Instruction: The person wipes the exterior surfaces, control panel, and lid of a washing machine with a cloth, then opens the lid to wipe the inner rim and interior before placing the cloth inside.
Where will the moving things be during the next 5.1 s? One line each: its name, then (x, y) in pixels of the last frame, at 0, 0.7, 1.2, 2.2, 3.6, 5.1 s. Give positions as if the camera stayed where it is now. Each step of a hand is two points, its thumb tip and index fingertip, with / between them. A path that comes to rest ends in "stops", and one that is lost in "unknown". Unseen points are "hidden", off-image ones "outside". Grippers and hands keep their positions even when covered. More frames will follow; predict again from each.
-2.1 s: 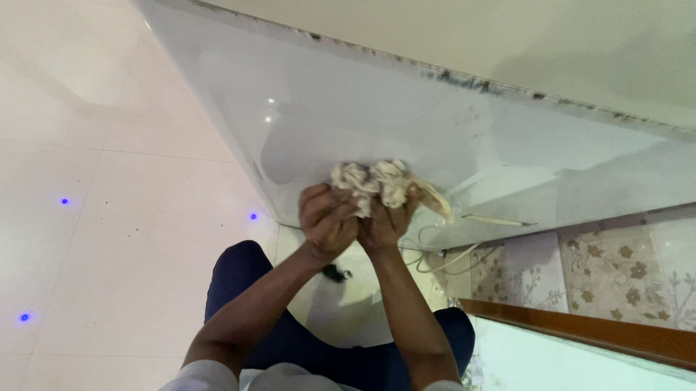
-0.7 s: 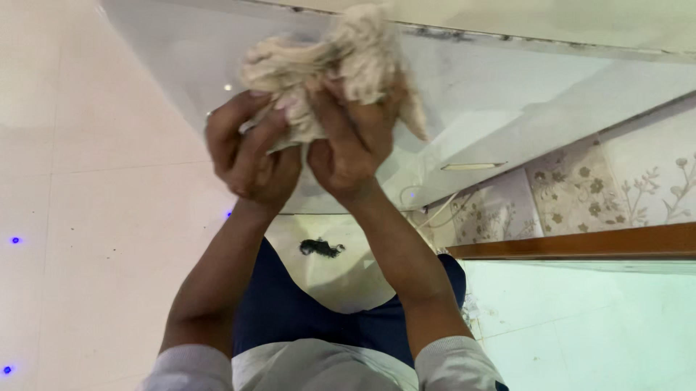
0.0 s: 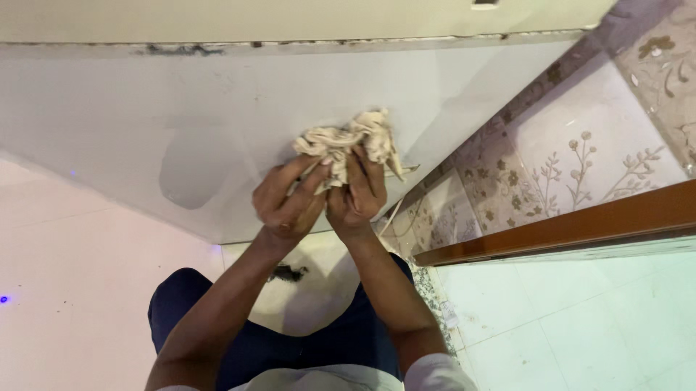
crumpled beige cloth: (350, 146) (466, 56) (350, 82) (200, 109) (365, 180) (289, 196)
left hand: (346, 168)/(344, 153) (437, 106)/(450, 91) (334, 128)/(339, 114) (154, 157)/(142, 150) (350, 197)/(356, 188) (265, 218)/(266, 212)
right hand: (344, 152)/(348, 136) (428, 101)/(446, 81) (356, 130)/(357, 106) (200, 146)/(186, 120) (344, 191)/(349, 179) (278, 210)/(280, 198)

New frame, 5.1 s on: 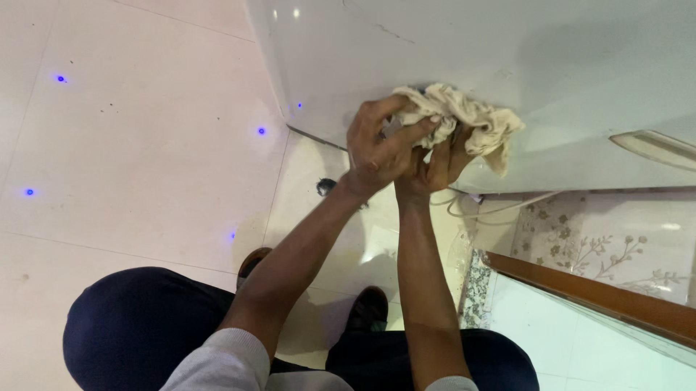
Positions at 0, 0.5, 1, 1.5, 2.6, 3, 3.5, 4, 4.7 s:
crumpled beige cloth: (457, 116) (345, 114) (460, 142) (538, 185) (322, 136) (383, 137) (360, 155) (497, 199) (399, 175)
left hand: (405, 128)/(419, 121) (330, 126)/(318, 105) (443, 151)/(450, 140) (514, 192)/(527, 179) (313, 143)/(300, 124) (355, 146)/(350, 136) (353, 167)/(349, 155) (462, 209)/(474, 193) (403, 198)/(395, 172)
right hand: (422, 127)/(435, 112) (354, 131)/(348, 122) (451, 153)/(466, 141) (493, 174)/(516, 173) (321, 159)/(318, 144) (360, 146)/(368, 136) (355, 170)/(355, 165) (460, 202)/(467, 196) (390, 181)/(386, 174)

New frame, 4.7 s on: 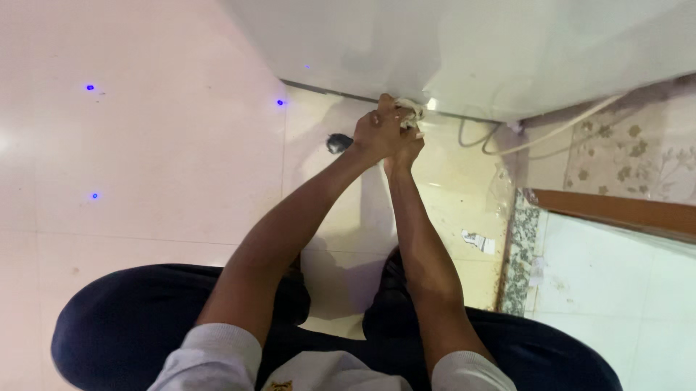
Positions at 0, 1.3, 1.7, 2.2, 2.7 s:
crumpled beige cloth: (410, 114) outside hidden hidden hidden
left hand: (416, 138)/(404, 110) outside/(166, 389) unknown
right hand: (403, 123)/(397, 117) outside/(138, 369) unknown

